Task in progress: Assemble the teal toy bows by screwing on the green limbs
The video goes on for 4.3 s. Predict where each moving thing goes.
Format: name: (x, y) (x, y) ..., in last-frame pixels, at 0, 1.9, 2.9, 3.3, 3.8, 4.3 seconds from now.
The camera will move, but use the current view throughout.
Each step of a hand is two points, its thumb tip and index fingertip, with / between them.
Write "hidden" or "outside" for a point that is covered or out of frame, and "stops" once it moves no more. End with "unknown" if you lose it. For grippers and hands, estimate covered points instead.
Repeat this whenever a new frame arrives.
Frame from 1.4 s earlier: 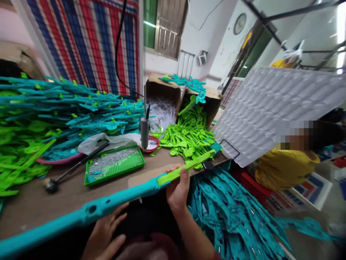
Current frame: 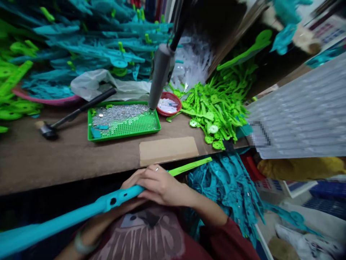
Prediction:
teal toy bow with green limbs: (112, 201) (142, 168) (141, 169) (142, 166) (143, 178) (144, 191)
grey electric screwdriver: (161, 74) hidden (198, 158) (191, 161) (180, 158) (193, 84)

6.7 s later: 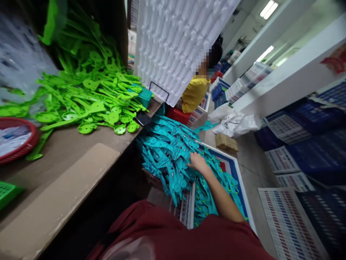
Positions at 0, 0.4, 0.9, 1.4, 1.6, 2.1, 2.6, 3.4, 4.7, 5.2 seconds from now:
teal bow half-shell with wires: hidden hidden (167, 170) (144, 175) (107, 187) (40, 220) (53, 208) (56, 209) stops
right hand: (183, 155)/(185, 150) (200, 160)/(203, 154) (181, 171)/(179, 160) (169, 169)/(164, 158) (138, 173)/(128, 163) (2, 239)/outside outside outside/(1, 203) (114, 137)/(123, 128) unknown

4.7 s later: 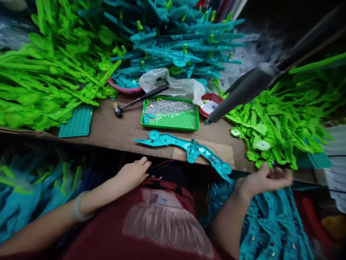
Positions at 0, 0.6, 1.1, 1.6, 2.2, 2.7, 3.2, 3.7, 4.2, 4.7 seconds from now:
green plastic limb half: hidden hidden hidden hidden outside (37, 60) (160, 122) (173, 136) (173, 135) (147, 130)
left hand: (148, 172)/(151, 169) (134, 172)/(131, 181) (1, 76)/outside outside outside (8, 34)/(45, 52) (162, 135)/(166, 131) (163, 148)/(170, 139) (167, 144)/(170, 145) (146, 139)/(150, 138)
right hand: (263, 162)/(284, 167) (133, 170)/(120, 165) unknown

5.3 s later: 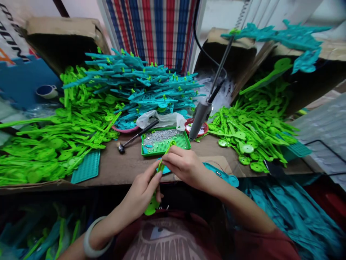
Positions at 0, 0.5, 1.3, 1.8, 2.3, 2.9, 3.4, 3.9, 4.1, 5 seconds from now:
teal bow half-shell with wires: (204, 170) (204, 170) (204, 170) (204, 170) (204, 170) (195, 173) (197, 166) (199, 165) (195, 169) (195, 169)
green plastic limb half: (160, 168) (164, 159) (162, 161) (165, 164) (162, 170) (128, 157) (144, 163) (146, 162) (147, 163) (143, 162)
left hand: (161, 174)/(164, 159) (163, 167)/(167, 156) (160, 169)/(164, 158) (164, 172)/(167, 162) (162, 178)/(167, 176) (135, 155)/(136, 158) (147, 159)/(148, 164) (149, 163)/(146, 173) (153, 170)/(150, 162) (151, 175)/(149, 169)
right hand: (164, 161)/(163, 164) (164, 158)/(169, 161) (166, 162)/(164, 163) (170, 168)/(164, 163) (160, 166)/(162, 160) (173, 172)/(170, 164) (181, 173)/(174, 164) (161, 170)/(159, 161) (157, 166)/(153, 168) (155, 170)/(153, 173)

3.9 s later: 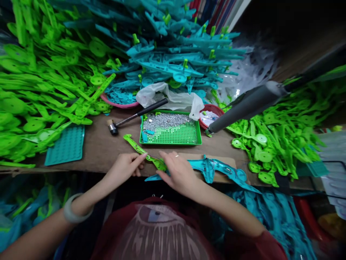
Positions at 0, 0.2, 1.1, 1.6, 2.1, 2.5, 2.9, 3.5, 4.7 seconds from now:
teal bow half-shell with wires: (208, 169) (201, 172) stops
left hand: (148, 158)/(143, 167) (152, 168)/(149, 156) (149, 172)/(146, 163) (151, 168)/(153, 162) (151, 166)/(152, 164) (155, 171)/(151, 165) (160, 168)/(160, 166) (163, 171)/(165, 168) (176, 175)/(180, 170)
right hand: (162, 169)/(161, 157) (157, 163)/(153, 163) (154, 166)/(150, 168) (161, 160)/(153, 161) (160, 165)/(156, 166) (161, 168)/(157, 169) (168, 167)/(165, 167) (174, 167)/(171, 170) (187, 165)/(184, 168)

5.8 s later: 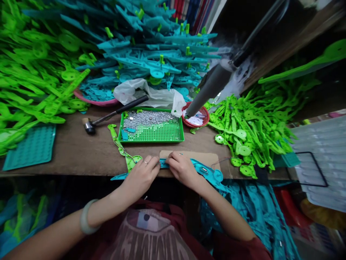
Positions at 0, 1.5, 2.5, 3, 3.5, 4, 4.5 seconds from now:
teal bow half-shell with wires: (181, 165) (174, 161) stops
translucent plastic blade insert: hidden (182, 194) (117, 151) (112, 160) stops
green plastic limb half: hidden hidden hidden hidden hidden (40, 142) (103, 154)
left hand: (156, 169)/(159, 166) (179, 208)/(182, 186) (126, 156)/(116, 163) (95, 119)/(88, 131) outside outside/(13, 118) (114, 180)/(104, 163)
right hand: (168, 163)/(166, 166) (204, 195)/(191, 187) (136, 181)/(128, 161) (142, 182)/(130, 166) (138, 182)/(127, 165) (105, 171)/(70, 150) (122, 176)/(111, 166)

